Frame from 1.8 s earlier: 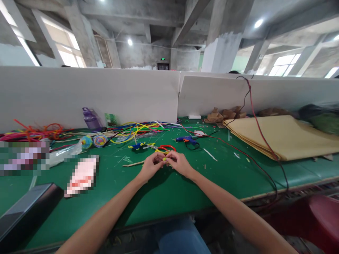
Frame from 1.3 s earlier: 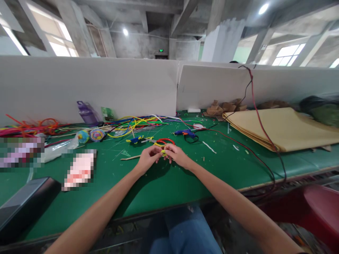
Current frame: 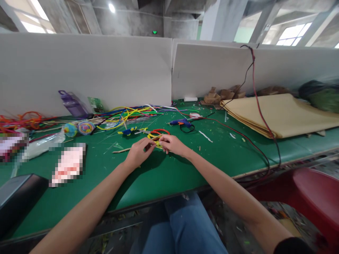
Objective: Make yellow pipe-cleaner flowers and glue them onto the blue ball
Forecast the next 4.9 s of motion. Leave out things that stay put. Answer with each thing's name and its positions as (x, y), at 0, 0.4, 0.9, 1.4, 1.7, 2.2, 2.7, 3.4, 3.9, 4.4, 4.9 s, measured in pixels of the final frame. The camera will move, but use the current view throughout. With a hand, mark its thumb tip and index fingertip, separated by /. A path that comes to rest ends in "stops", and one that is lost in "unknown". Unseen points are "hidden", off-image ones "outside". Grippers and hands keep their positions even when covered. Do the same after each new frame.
small coiled yellow pipe-cleaner flower: (157, 143) (156, 143) (156, 143) (156, 143) (157, 143) (157, 143) (156, 145) (155, 143) (156, 144) (157, 150) (157, 142)

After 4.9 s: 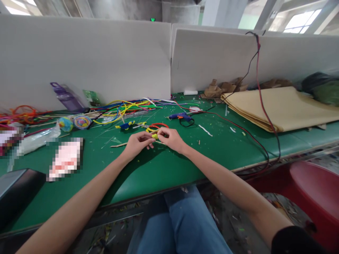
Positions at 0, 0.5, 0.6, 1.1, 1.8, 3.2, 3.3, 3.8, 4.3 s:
left hand: (156, 140)/(154, 137) (156, 140)/(155, 139) (156, 140)/(155, 139) (156, 140)/(156, 140) (155, 142)/(155, 145) (155, 138)/(154, 142) (155, 139)/(153, 142) (156, 143)/(155, 146) (156, 140)/(155, 140)
right hand: (159, 137)/(160, 139) (159, 138)/(159, 141) (159, 138)/(160, 141) (160, 139)/(159, 142) (158, 143)/(156, 144) (158, 136)/(155, 137) (158, 136)/(155, 138) (158, 141)/(157, 142) (158, 137)/(158, 136)

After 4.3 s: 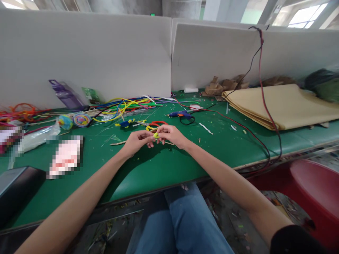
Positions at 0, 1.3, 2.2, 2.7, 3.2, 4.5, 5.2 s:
left hand: (155, 138)/(155, 138) (156, 138)/(154, 143) (158, 144)/(154, 148) (157, 139)/(156, 142) (158, 143)/(156, 147) (157, 138)/(155, 138) (153, 134)/(154, 137)
right hand: (158, 135)/(158, 134) (157, 137)/(159, 139) (160, 137)/(156, 140) (159, 135)/(156, 137) (158, 139)/(158, 142) (157, 135)/(157, 137) (158, 136)/(155, 134)

